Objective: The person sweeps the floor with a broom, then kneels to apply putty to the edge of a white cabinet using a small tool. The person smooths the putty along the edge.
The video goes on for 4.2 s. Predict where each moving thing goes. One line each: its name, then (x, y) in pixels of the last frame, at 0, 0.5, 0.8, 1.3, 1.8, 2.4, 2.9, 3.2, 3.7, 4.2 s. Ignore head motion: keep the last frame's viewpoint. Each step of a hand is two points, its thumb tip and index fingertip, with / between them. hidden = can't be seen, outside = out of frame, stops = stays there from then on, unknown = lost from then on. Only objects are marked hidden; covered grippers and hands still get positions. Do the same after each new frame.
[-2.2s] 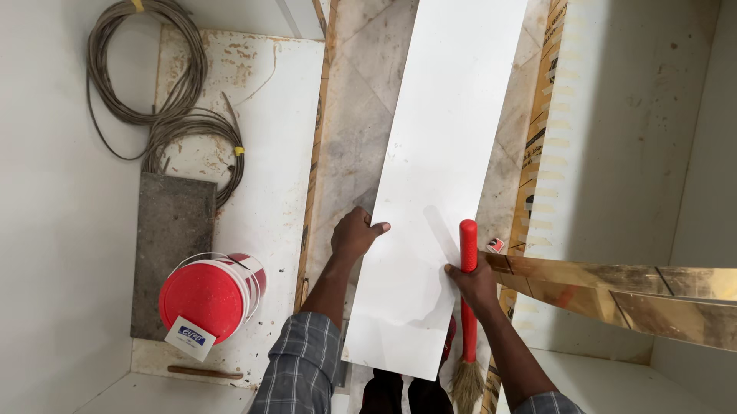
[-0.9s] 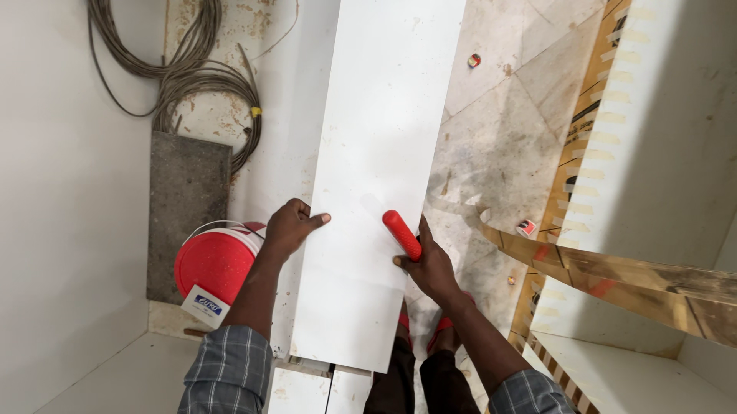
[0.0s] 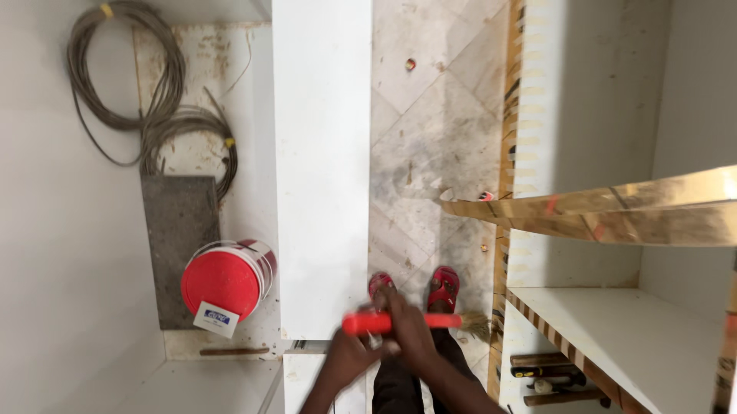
red-handled grass broom: (435, 321) (429, 284) (360, 172) (388, 260) (381, 207) (461, 367) (421, 225) (472, 301) (487, 305) (561, 206)
lump of off-white putty: hidden (402, 330) hidden hidden hidden hidden (441, 355) (462, 375) (498, 410) outside
left hand: (397, 348)/(377, 301) (403, 330)/(403, 308) (346, 273)/(336, 248) outside/(387, 375) (363, 331)/(357, 287) outside/(429, 410) (461, 372)/(442, 329) outside/(505, 382) (531, 386)/(527, 373) (512, 405)/(510, 393)
right hand: (386, 321)/(381, 281) (401, 276)/(391, 288) (331, 210)/(335, 209) (387, 345)/(384, 349) (358, 258)/(359, 255) (423, 387)/(418, 397) (431, 301)/(440, 286) (548, 403)/(534, 337) (532, 326)/(530, 320) (635, 327)/(616, 270)

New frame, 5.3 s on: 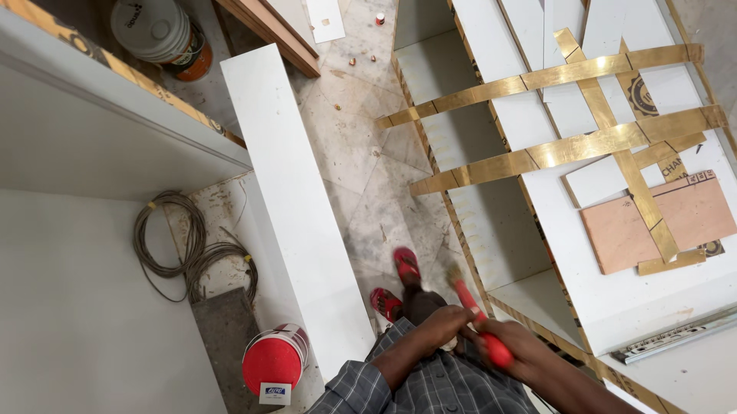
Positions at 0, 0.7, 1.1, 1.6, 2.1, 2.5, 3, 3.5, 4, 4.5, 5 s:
red-handled grass broom: (473, 313) (322, 142) (388, 239) (333, 147) (298, 72) (312, 119) (268, 27) (297, 84) (349, 106) (347, 36) (333, 68)
lump of off-white putty: hidden (334, 258) (355, 262) (331, 228) (307, 195) (288, 169) (287, 157) (285, 145) (337, 155) (337, 122) (338, 119)
left hand: (474, 306)/(476, 319) (337, 221)/(344, 228) (383, 226)/(386, 252) (317, 160)/(324, 167) (308, 131)/(311, 134) (311, 143)/(313, 161) (264, 69)/(271, 80) (312, 125)/(319, 145) (355, 130)/(359, 145) (347, 92)/(358, 109) (354, 81)/(367, 94)
right hand: (477, 320)/(474, 327) (351, 216)/(352, 200) (396, 259)/(393, 265) (300, 164)/(297, 167) (312, 134)/(323, 122) (301, 143)/(301, 154) (252, 63)/(255, 62) (307, 138)/(313, 143) (379, 124)/(370, 122) (373, 97)/(378, 77) (353, 93)/(358, 89)

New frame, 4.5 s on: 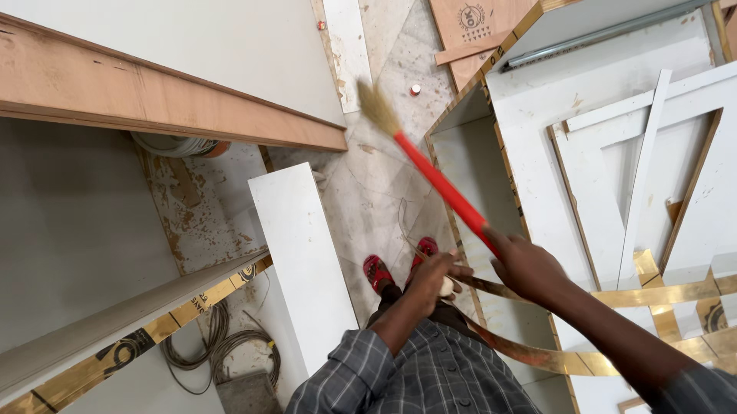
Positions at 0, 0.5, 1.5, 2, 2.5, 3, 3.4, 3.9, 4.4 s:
red-handled grass broom: (435, 178) (413, 203) (399, 179) (460, 284) (504, 353) (475, 328) (410, 232) (500, 343) (391, 190)
lump of off-white putty: (446, 287) (441, 277) (432, 258) (449, 331) hidden hidden hidden hidden hidden
left hand: (452, 252)/(461, 257) (437, 204)/(451, 210) (440, 226)/(441, 233) (483, 316)/(477, 332) (471, 370)/(469, 355) (435, 338)/(437, 324) (420, 306)/(412, 293) (432, 332)/(424, 320) (426, 265)/(427, 249)
right hand: (495, 263)/(490, 228) (450, 236)/(452, 225) (452, 265)/(454, 238) (497, 363)/(503, 341) outside (452, 370)/(459, 358) (430, 349)/(446, 328) (466, 388)/(477, 386) (422, 278)/(429, 260)

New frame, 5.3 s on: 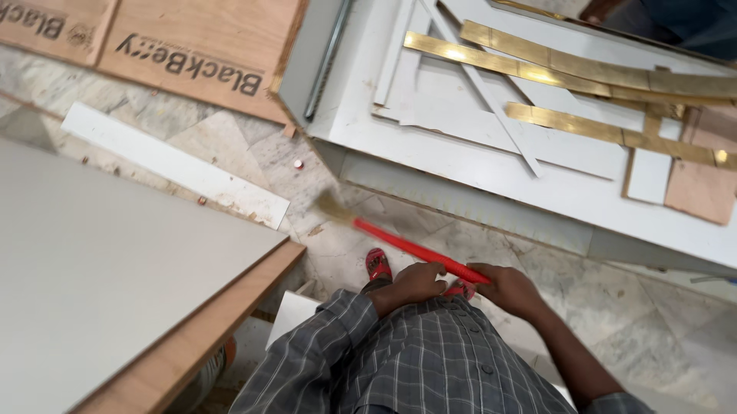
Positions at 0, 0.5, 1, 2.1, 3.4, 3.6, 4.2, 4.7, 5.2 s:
red-handled grass broom: (400, 244) (497, 284) (661, 335) (622, 327) outside outside outside outside outside
left hand: (443, 286)/(443, 272) (468, 300)/(461, 292) (487, 283)/(484, 279) (535, 317)/(525, 312) outside/(724, 375) outside/(732, 375) outside outside outside
right hand: (473, 287)/(471, 267) (548, 362)/(545, 344) (628, 401)/(630, 396) outside outside outside outside outside outside

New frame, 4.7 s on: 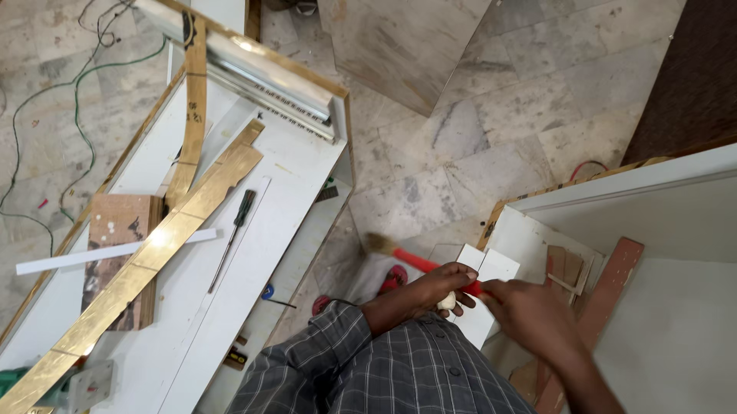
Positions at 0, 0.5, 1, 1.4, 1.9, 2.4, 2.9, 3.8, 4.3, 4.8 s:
red-handled grass broom: (424, 266) (462, 229) (421, 163) (432, 150) (452, 170) (475, 141) (499, 122) (491, 137) stops
lump of off-white putty: (447, 301) hidden hidden hidden hidden (488, 147) hidden hidden hidden hidden
left hand: (473, 273)/(472, 278) (488, 243)/(491, 250) (457, 168)/(458, 173) (489, 162)/(491, 167) (488, 161)/(492, 164) (501, 117)/(508, 128) (415, 158)/(418, 159) (345, 240)/(336, 228) (346, 225)/(343, 214) (348, 217)/(343, 207)
right hand: (484, 300)/(485, 292) (474, 265)/(487, 247) (453, 179)/(453, 173) (500, 166)/(500, 151) (487, 153)/(492, 156) (503, 128)/(504, 117) (441, 156)/(424, 130) (345, 254)/(333, 244) (350, 229)/(340, 223) (355, 215)/(347, 214)

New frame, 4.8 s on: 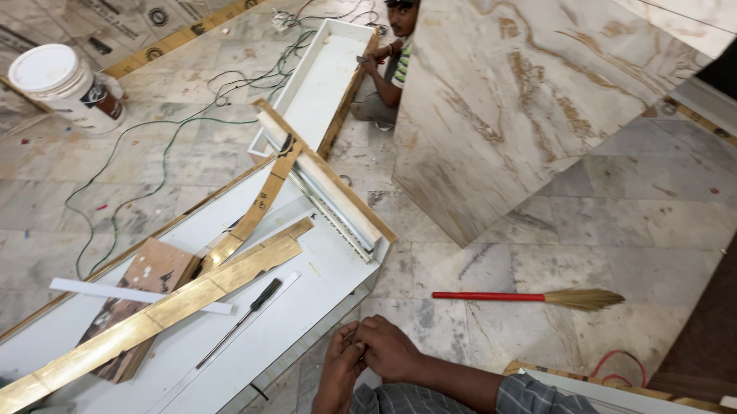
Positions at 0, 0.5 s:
left hand: (358, 344)/(356, 327) (322, 358)/(318, 337)
right hand: (367, 350)/(359, 346) (346, 323)/(352, 323)

